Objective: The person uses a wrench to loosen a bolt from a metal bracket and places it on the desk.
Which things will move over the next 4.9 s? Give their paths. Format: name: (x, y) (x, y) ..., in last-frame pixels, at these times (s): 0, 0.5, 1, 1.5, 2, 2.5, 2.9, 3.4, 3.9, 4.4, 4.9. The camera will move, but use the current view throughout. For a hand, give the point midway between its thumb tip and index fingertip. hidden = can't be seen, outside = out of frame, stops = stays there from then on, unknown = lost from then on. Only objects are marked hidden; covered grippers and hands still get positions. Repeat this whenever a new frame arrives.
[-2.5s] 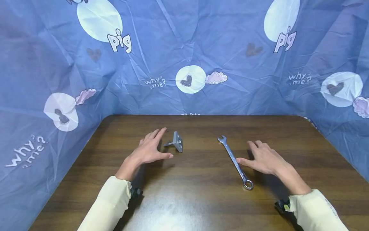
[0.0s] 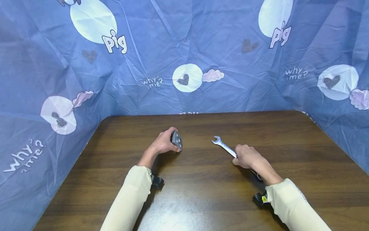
silver combination wrench: (238, 157) (243, 155) (240, 148) (231, 144) (223, 145) (218, 144) (219, 144) (216, 146) (222, 143) (222, 150) (217, 158)
square metal bracket with holes: (177, 141) (177, 141) (179, 139) (183, 135) (184, 133) (185, 132) (186, 133) (187, 133) (191, 139) (196, 161) (194, 179)
steel hex bolt: (178, 141) (178, 141) (180, 138) (183, 133) (185, 132) (186, 132) (187, 132) (188, 131) (192, 138) (197, 159) (196, 177)
left hand: (177, 139) (177, 140) (179, 138) (182, 135) (184, 134) (185, 134) (187, 134) (188, 133) (192, 141) (193, 162) (193, 178)
right hand: (233, 158) (235, 155) (228, 146) (217, 142) (210, 144) (206, 143) (206, 143) (203, 145) (209, 145) (213, 154) (211, 163)

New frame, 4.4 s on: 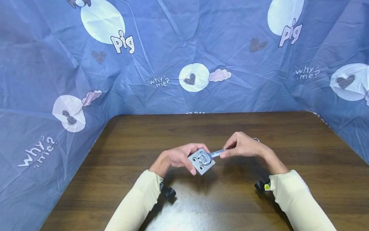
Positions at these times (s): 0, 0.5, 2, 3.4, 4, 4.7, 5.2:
silver combination wrench: (228, 150) (223, 159) (212, 142) (229, 149) (229, 150) (223, 138) (220, 140)
square metal bracket with holes: (201, 161) (200, 179) (186, 129) (199, 159) (200, 166) (188, 129) (189, 130)
steel hex bolt: (202, 159) (201, 178) (187, 127) (201, 157) (201, 164) (189, 127) (190, 129)
left hand: (199, 162) (198, 178) (186, 129) (198, 161) (197, 166) (190, 129) (190, 131)
right hand: (219, 155) (217, 164) (204, 143) (219, 153) (221, 154) (215, 140) (211, 142)

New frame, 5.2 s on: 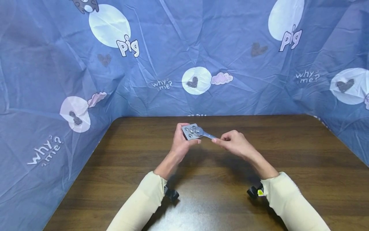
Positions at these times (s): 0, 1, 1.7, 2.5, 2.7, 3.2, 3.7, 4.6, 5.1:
silver combination wrench: (222, 141) (231, 146) (232, 154) (236, 150) (243, 144) (255, 142) (256, 147) (255, 151) (254, 152)
square metal bracket with holes: (191, 132) (202, 149) (206, 170) (203, 169) (196, 156) (185, 144) (180, 143) stops
steel hex bolt: (193, 130) (203, 147) (208, 168) (204, 167) (197, 155) (186, 143) (181, 142) stops
left hand: (193, 132) (202, 150) (203, 171) (201, 169) (195, 158) (185, 146) stops
right hand: (213, 143) (222, 149) (222, 159) (227, 155) (232, 149) (244, 144) (246, 148) (243, 150) (242, 149)

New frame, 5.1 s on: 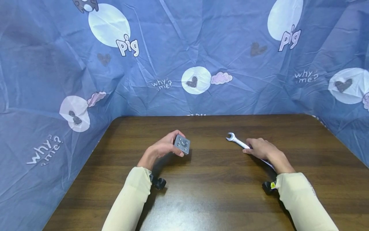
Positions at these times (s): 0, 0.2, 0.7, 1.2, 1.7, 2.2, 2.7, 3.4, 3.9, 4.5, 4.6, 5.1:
square metal bracket with holes: (182, 144) (182, 145) (182, 144) (186, 144) (192, 143) (193, 140) (193, 140) stops
steel hex bolt: (183, 144) (183, 144) (183, 144) (187, 144) (194, 143) (196, 138) (196, 139) (196, 141) stops
left hand: (182, 146) (182, 146) (182, 146) (187, 145) (193, 144) (194, 140) (195, 140) stops
right hand: (241, 149) (241, 149) (241, 149) (237, 142) (205, 140) (193, 139) (193, 138) (194, 140) stops

